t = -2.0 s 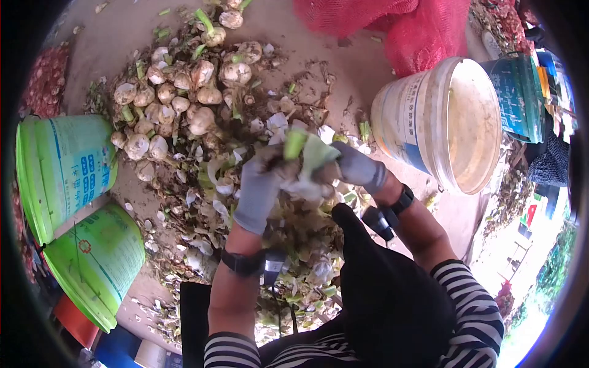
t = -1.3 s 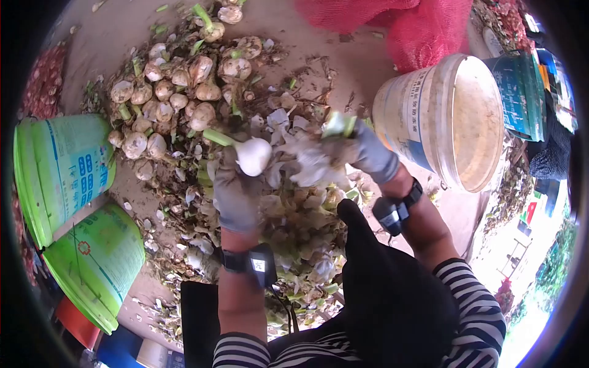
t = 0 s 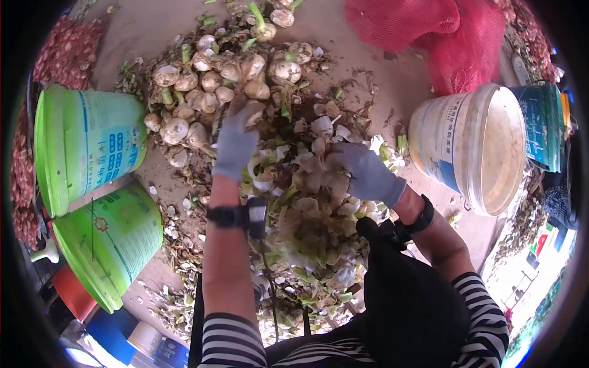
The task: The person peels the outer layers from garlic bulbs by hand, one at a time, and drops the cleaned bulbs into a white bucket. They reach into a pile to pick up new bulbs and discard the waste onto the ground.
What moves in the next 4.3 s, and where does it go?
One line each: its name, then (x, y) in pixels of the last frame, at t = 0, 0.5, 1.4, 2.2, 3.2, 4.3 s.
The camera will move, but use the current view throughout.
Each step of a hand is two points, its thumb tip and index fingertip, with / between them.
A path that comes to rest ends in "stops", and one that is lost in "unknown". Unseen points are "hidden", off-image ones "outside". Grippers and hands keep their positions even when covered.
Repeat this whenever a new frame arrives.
garlic bulb with green stalk: (252, 113) (338, 157) (326, 164) (313, 172) (286, 166) (312, 147)
left hand: (246, 127)/(252, 103) (335, 173)/(330, 129) (317, 154)/(315, 139) (314, 164)/(311, 147) (253, 156)/(268, 142) (302, 136)/(304, 128)
right hand: (334, 179)/(327, 151) (344, 147)/(344, 129) (358, 177)/(349, 166) (335, 177)/(346, 166) (358, 181)/(350, 175) (331, 178)/(337, 162)

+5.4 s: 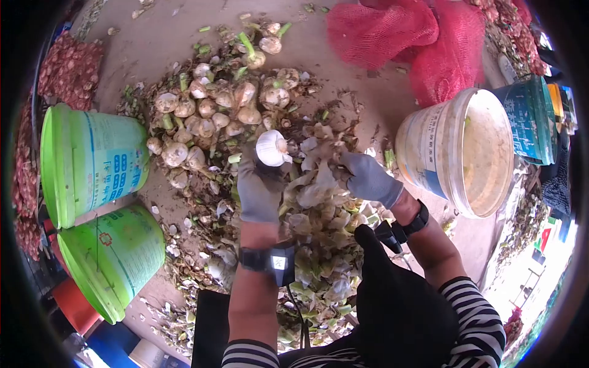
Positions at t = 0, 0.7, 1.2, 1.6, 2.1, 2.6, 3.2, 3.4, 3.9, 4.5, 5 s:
garlic bulb with green stalk: (175, 154) (171, 148) (306, 175) (314, 187) (307, 185) (298, 175) (295, 181) (303, 192) (317, 191) (314, 171) (291, 174)
left hand: (244, 145)/(264, 135) (183, 147)/(172, 137) (301, 188)/(299, 168) (319, 198)/(309, 170) (303, 190)/(301, 168) (284, 167)/(294, 160) (284, 173)/(289, 161) (289, 176)/(295, 166) (319, 176)/(314, 154) (310, 176)/(315, 165) (277, 166)/(282, 157)
right hand: (334, 176)/(332, 166) (327, 182)/(329, 177) (310, 160)/(302, 156) (323, 171)/(321, 169) (335, 177)/(331, 171) (346, 191)/(337, 187) (344, 178)/(340, 174) (326, 186)/(328, 171) (327, 179)/(322, 172) (345, 180)/(339, 175) (348, 187)/(336, 181)

